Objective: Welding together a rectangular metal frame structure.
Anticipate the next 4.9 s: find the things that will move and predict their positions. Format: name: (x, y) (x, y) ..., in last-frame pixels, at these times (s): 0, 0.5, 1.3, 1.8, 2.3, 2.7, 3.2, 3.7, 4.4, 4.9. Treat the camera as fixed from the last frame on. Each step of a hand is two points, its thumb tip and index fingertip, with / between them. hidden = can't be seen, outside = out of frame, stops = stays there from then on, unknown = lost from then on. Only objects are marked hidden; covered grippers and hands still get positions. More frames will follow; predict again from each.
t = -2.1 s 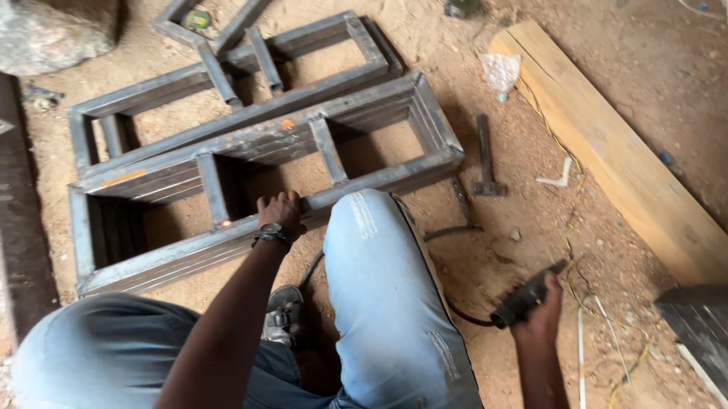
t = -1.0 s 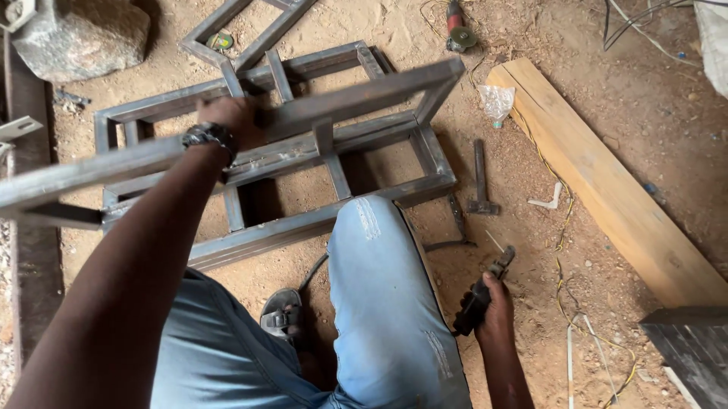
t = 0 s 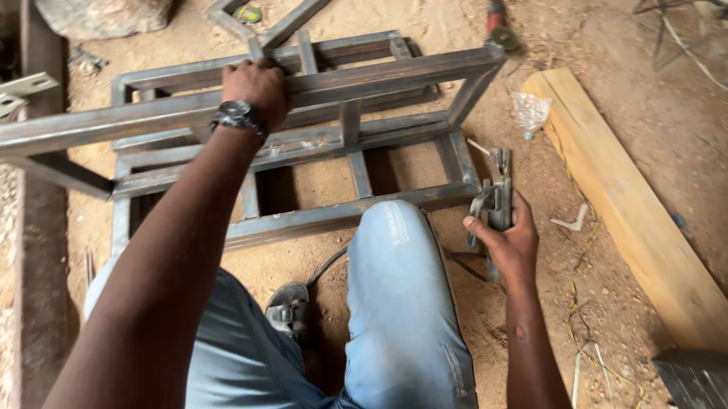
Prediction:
ladder-like steel tube frame with two crossbars: (279, 119) (274, 124) (285, 127) (277, 131) (281, 160) (280, 166) (280, 167) (276, 168) (279, 165) (281, 152)
black welding electrode holder with cable: (496, 210) (523, 300) (510, 371) (510, 371) (510, 371) (510, 371) (510, 371) (510, 371) (510, 371) (518, 353)
left hand: (286, 98)/(275, 82) (287, 110)/(279, 63) (105, 131)/(99, 121) (128, 103)/(119, 99) (157, 170)/(170, 143) (162, 167)/(161, 150) (162, 155)/(169, 141) (169, 153)/(166, 146) (169, 161)/(163, 141) (165, 195)/(143, 174)
right hand: (471, 217)/(505, 189) (498, 287)/(510, 283) (407, 172)/(405, 137) (401, 175)/(397, 149) (408, 197)/(404, 176) (403, 211)/(402, 182) (406, 210)/(403, 193) (405, 214)/(401, 191) (405, 214)/(408, 185) (534, 349)/(522, 369)

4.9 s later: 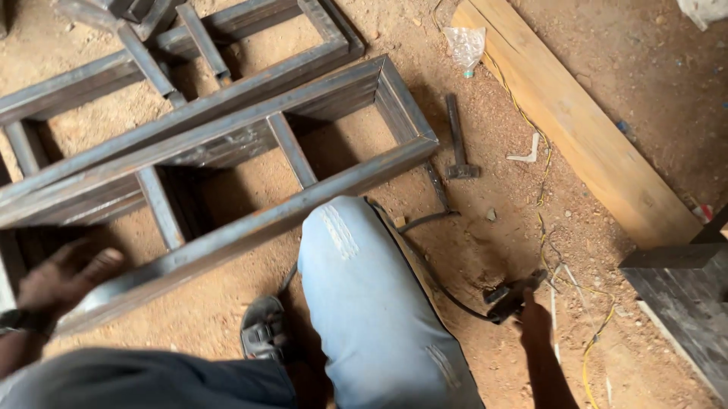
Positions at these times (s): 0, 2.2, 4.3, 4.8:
black welding electrode holder with cable: (515, 297) (484, 271) (502, 308) (502, 308)
thin yellow electrical wire: (540, 210) (540, 210) hidden (608, 37)
right hand: (529, 288)/(521, 308) (465, 271)/(467, 252) unknown

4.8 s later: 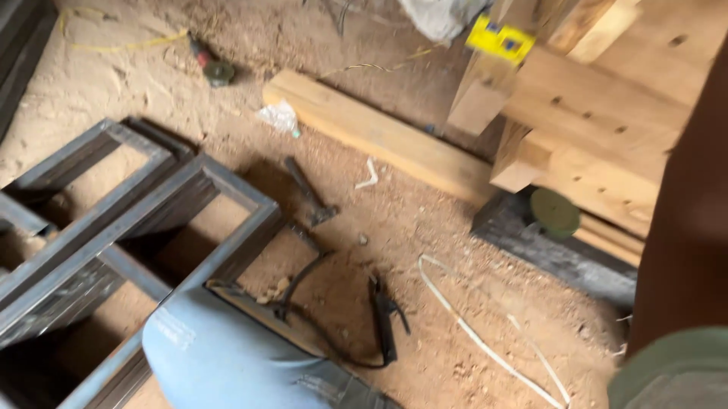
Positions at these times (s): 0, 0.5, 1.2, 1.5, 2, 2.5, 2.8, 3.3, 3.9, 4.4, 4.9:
black welding electrode holder with cable: (384, 318) (384, 318) (355, 245) (285, 199) (281, 200) (282, 202) (283, 201) (302, 212) (277, 198) (280, 199) (286, 194)
right hand: (639, 62)/(691, 50) (392, 303)/(412, 292) (371, 238)/(369, 220) (302, 219)/(318, 180) (298, 225)/(319, 174) (302, 228)/(320, 176) (301, 229)/(320, 177) (318, 198)/(322, 199) (303, 218)/(312, 179) (303, 217)/(308, 190) (303, 220)/(322, 174)

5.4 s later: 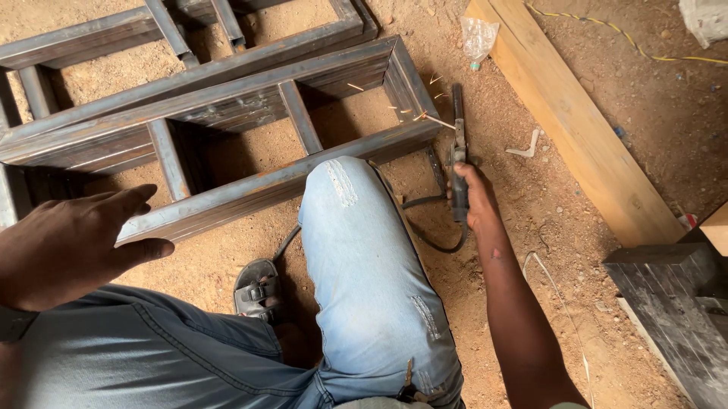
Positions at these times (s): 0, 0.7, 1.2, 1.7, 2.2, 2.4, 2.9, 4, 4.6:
black welding electrode holder with cable: (460, 170) (459, 161) (461, 158) (460, 153) (459, 154) (458, 154) (460, 154) stops
right hand: (454, 169)/(455, 166) (441, 179)/(469, 152) (440, 181)/(460, 155) (439, 181)/(473, 149) (438, 182)/(474, 149) (437, 183)/(474, 151) (438, 183)/(476, 150) stops

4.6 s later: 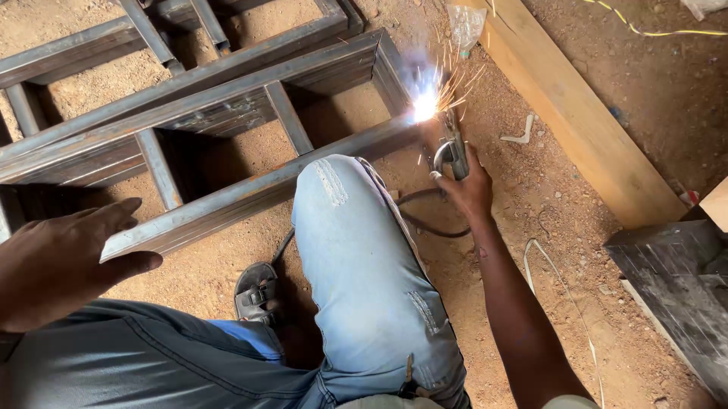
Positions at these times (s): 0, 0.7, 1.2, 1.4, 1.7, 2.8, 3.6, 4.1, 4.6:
black welding electrode holder with cable: (454, 148) (456, 148) (456, 147) (455, 147) (457, 147) (406, 61) (405, 52) stops
left hand: (162, 260)/(128, 202) (160, 261)/(127, 205) (160, 260)/(127, 204) (160, 262)/(126, 204) (160, 262)/(127, 204) (177, 322)/(170, 242) (172, 342)/(169, 263) stops
right hand: (433, 177)/(470, 141) (436, 177)/(473, 143) (435, 177)/(472, 144) (436, 177)/(473, 145) (436, 177)/(474, 146) (390, 87)/(423, 47) (389, 88)/(419, 44) (391, 90)/(419, 47) (394, 85)/(424, 50)

